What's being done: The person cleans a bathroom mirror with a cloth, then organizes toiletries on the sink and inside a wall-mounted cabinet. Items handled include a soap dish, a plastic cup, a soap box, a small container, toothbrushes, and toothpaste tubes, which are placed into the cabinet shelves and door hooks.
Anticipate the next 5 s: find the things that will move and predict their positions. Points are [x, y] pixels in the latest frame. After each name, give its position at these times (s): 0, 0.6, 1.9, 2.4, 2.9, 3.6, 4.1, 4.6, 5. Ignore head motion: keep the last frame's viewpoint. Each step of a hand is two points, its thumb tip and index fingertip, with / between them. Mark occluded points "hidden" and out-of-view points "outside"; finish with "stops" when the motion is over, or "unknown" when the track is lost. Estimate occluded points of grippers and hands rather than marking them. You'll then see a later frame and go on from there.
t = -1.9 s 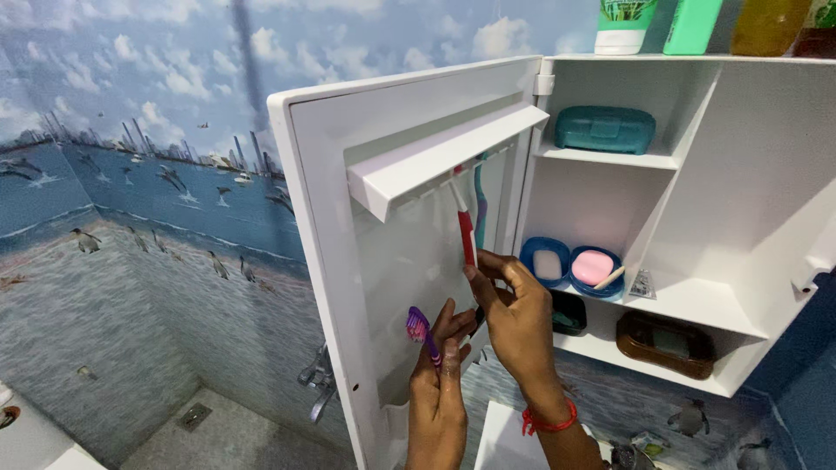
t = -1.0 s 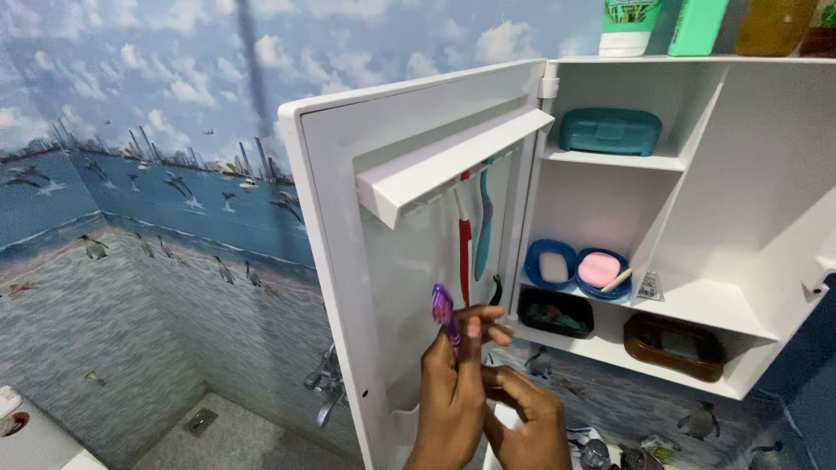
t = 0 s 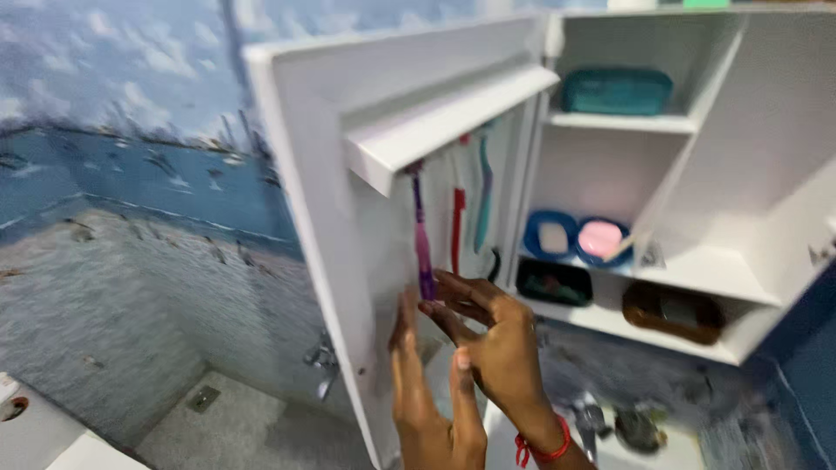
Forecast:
purple and pink toothbrush: [422, 238] [397, 236] stops
light blue and white toothpaste tube: hidden hidden [531, 453] outside outside outside outside [539, 464] [552, 441]
blue toothpaste tube with large white cap: hidden hidden [548, 437] outside outside outside outside [559, 455] [587, 431]
dark purple toothpaste tube: hidden [569, 379] hidden hidden hidden hidden hidden [592, 469] [597, 447]
chrome faucet handle: hidden [603, 393] [593, 419] [584, 413] [588, 406] [587, 410] [585, 416] [596, 413] [596, 413]
left hand: [461, 355]/[410, 306] [590, 456]/[589, 456] [537, 462]/[526, 449] outside outside outside outside outside/[547, 469] [570, 458]/[568, 455]
right hand: [434, 308]/[442, 275] [662, 453]/[659, 455] [588, 423]/[589, 418] [579, 420]/[578, 415] [582, 413]/[582, 411] [582, 417]/[581, 415] [587, 423]/[586, 421] outside/[575, 442] [598, 454]/[594, 443]

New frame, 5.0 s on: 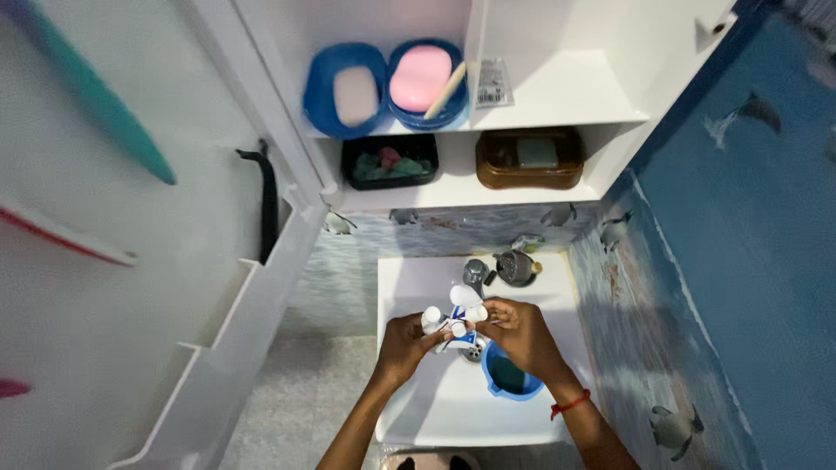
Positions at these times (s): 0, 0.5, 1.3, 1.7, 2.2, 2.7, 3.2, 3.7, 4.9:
light blue and white toothpaste tube: [431, 321] [438, 312] [415, 317] [412, 338] [320, 393] [177, 468] [189, 450] [187, 447] outside
blue toothpaste tube with large white cap: [462, 300] [480, 298] [471, 315] [513, 323] [403, 281] [89, 336] [155, 280] [171, 303] [171, 303]
dark purple toothpaste tube: [470, 317] [485, 316] [482, 333] [521, 344] [438, 285] [178, 294] [208, 278] [236, 254] hidden
small white toothpaste tube: [457, 332] [464, 327] [438, 297] [436, 304] [348, 346] [204, 401] [212, 386] [212, 380] [116, 387]
left hand: [450, 332]/[448, 327] [451, 331]/[446, 324] [419, 317]/[414, 310] [413, 335]/[409, 310] [321, 393]/[307, 362] outside/[140, 463] [192, 457]/[159, 451] [192, 452]/[157, 451] outside
right hand: [472, 325]/[468, 313] [476, 326]/[474, 315] [486, 338]/[487, 320] [495, 331]/[499, 310] [428, 296]/[412, 261] [205, 303]/[148, 281] [228, 279]/[203, 239] [255, 271]/[239, 206] [115, 420]/[63, 378]

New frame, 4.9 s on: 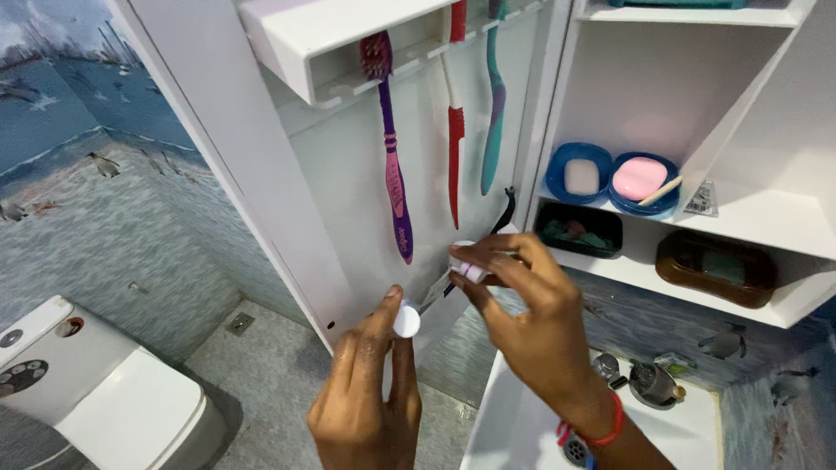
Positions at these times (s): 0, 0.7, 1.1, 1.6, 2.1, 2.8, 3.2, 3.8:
small white toothpaste tube: [461, 272] [441, 279] stops
left hand: [407, 334]/[393, 291] [414, 328]/[393, 300] [483, 401]/[476, 393] [603, 418]/[613, 390] [594, 452]/[607, 414] [581, 464]/[590, 437] [583, 458]/[589, 436] [576, 458]/[581, 442]
right hand: [456, 287]/[456, 253] [441, 287]/[453, 264] [459, 313]/[470, 275] [646, 418]/[644, 405] outside/[672, 464] [627, 418]/[627, 396] [620, 414]/[615, 402] outside

